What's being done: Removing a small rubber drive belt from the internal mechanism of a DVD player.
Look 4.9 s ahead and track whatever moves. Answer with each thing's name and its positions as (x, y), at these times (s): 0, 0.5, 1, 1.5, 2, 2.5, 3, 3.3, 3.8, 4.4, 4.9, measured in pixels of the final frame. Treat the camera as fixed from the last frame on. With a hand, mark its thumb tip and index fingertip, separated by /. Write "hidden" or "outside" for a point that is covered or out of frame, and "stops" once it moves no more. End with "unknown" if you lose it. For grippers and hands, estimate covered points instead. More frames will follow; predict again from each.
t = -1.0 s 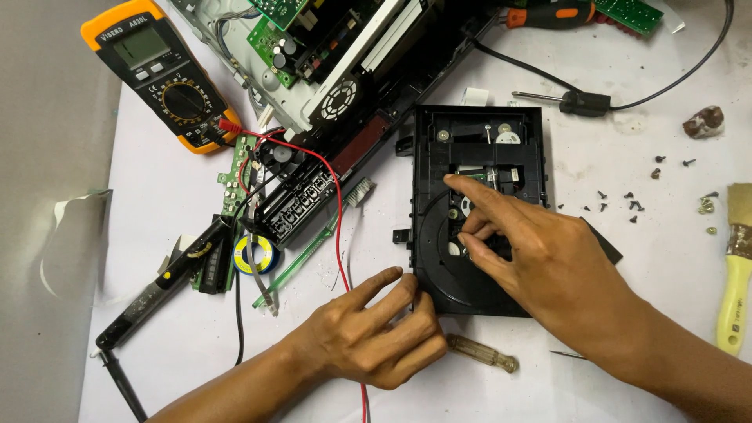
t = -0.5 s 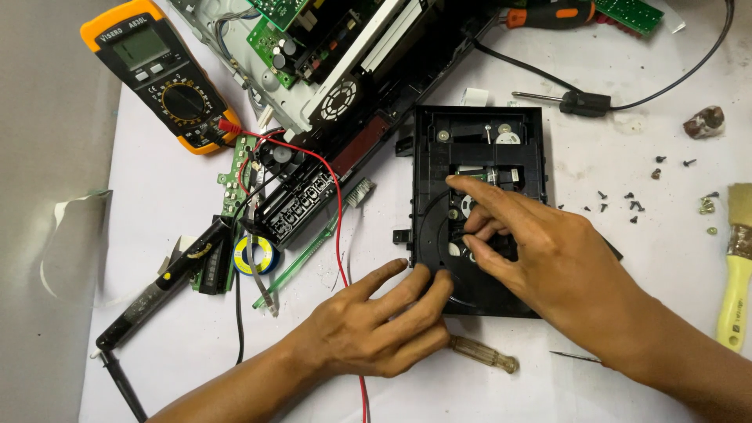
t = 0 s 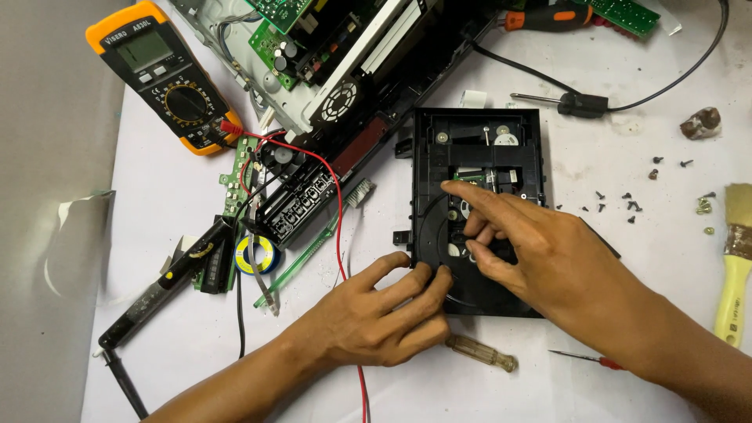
black DVD drive mechanism with disc tray: (479, 213) (472, 223) (472, 225) (471, 231) stops
left hand: (442, 315)/(424, 314) (452, 344)/(443, 334) (446, 321)/(439, 322) (448, 342)/(445, 356) (445, 337)/(450, 351) (440, 299)/(430, 308) (438, 301)/(427, 307) (438, 300)/(426, 309) (443, 306)/(427, 308) (429, 286)/(456, 276) (442, 298)/(457, 284)
right hand: (474, 253)/(445, 188) (469, 266)/(436, 202) (469, 269)/(436, 207) (466, 275)/(434, 216) (470, 269)/(438, 213) (471, 273)/(442, 213) (489, 273)/(456, 212) (485, 283)/(455, 221) (491, 280)/(467, 218) (508, 293)/(485, 265) (480, 307)/(464, 253)

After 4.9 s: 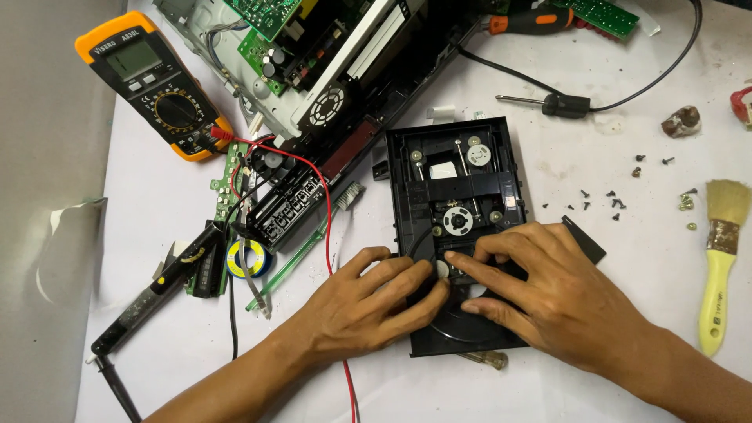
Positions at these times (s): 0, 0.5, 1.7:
left hand: (430, 297)/(445, 284) (395, 285)/(394, 265) (435, 353)/(398, 265)
right hand: (469, 306)/(452, 253) (487, 353)/(496, 317) (501, 354)/(521, 233)

